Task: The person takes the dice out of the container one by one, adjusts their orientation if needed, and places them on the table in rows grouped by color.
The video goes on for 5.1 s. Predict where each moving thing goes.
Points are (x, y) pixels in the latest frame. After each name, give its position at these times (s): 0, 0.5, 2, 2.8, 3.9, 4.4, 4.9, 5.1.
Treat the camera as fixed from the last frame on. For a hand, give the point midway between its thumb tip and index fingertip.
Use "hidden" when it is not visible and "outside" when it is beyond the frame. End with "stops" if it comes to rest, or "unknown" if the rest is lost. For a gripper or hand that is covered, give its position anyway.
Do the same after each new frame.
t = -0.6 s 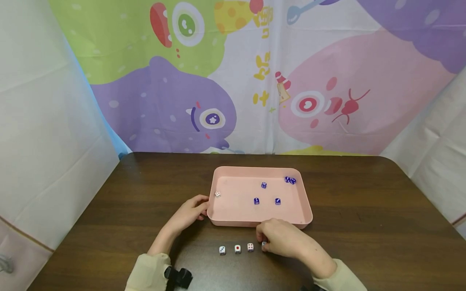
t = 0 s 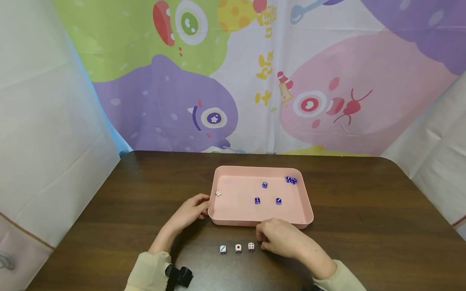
white die: (218, 193) (218, 193) (218, 193) (218, 194) (222, 201) (225, 205) (229, 206) (233, 208)
right hand: (258, 237) (254, 229) (222, 190) (218, 194) (222, 198) (225, 202) (227, 204) (229, 205)

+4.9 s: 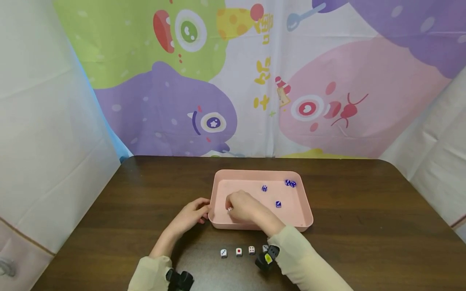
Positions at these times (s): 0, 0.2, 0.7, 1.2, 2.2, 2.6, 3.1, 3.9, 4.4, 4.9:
white die: (229, 209) (233, 211) (241, 214) (254, 217) (277, 230) (280, 241) (278, 246) stops
right hand: (227, 207) (229, 208) (236, 211) (249, 211) (271, 224) (278, 235) (274, 243) (274, 236) (274, 212) (270, 200)

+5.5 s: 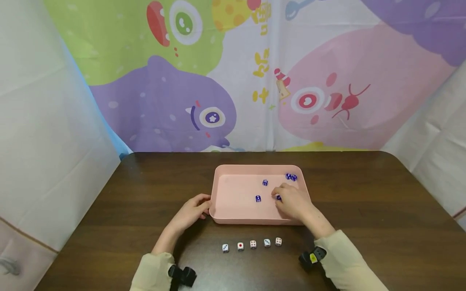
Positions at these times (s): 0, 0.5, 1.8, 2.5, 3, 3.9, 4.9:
blue die: (279, 198) (278, 201) (252, 217) (235, 245) (227, 258) (223, 267) (225, 269)
right hand: (270, 196) (271, 199) (246, 214) (230, 242) (222, 255) (219, 264) (241, 219)

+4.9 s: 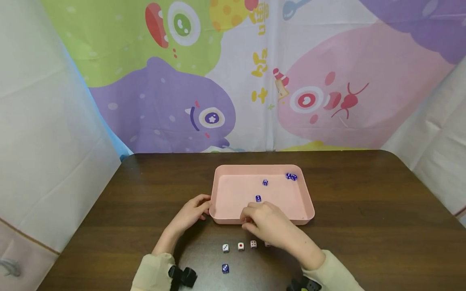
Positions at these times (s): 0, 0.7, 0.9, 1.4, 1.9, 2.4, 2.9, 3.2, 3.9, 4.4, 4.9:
blue die: (258, 198) (258, 198) (258, 199) (258, 198) (260, 202) (257, 203) (253, 207) (249, 215) (242, 240) (242, 257) (242, 265)
right hand: (241, 219) (256, 196) (256, 196) (253, 197) (255, 200) (253, 200) (248, 203) (245, 210) (239, 236) (238, 252) (238, 261)

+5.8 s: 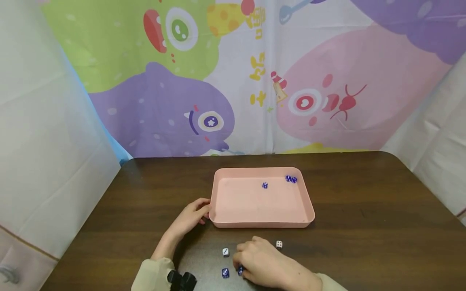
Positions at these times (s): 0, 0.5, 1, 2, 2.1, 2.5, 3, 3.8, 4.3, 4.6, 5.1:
blue die: (265, 185) (265, 185) (265, 185) hidden hidden hidden (264, 184) (266, 193) (268, 195) (266, 197) (265, 200)
right hand: (237, 265) (237, 256) (247, 223) (255, 195) (256, 194) (258, 190) (258, 190) (259, 191) (260, 194) (258, 197) (257, 200)

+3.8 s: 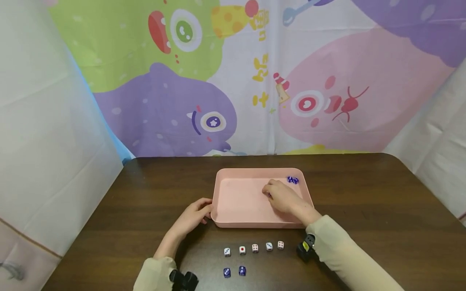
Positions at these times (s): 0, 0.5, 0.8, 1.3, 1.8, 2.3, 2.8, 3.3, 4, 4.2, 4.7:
blue die: (268, 193) (269, 195) (268, 197) (267, 200) (268, 204) (266, 210) (262, 220) (261, 234) (259, 257) (257, 260) (255, 267)
right hand: (261, 191) (262, 194) (260, 197) (259, 200) (261, 203) (259, 207) (256, 218) (254, 231) (253, 255) (251, 258) (250, 266)

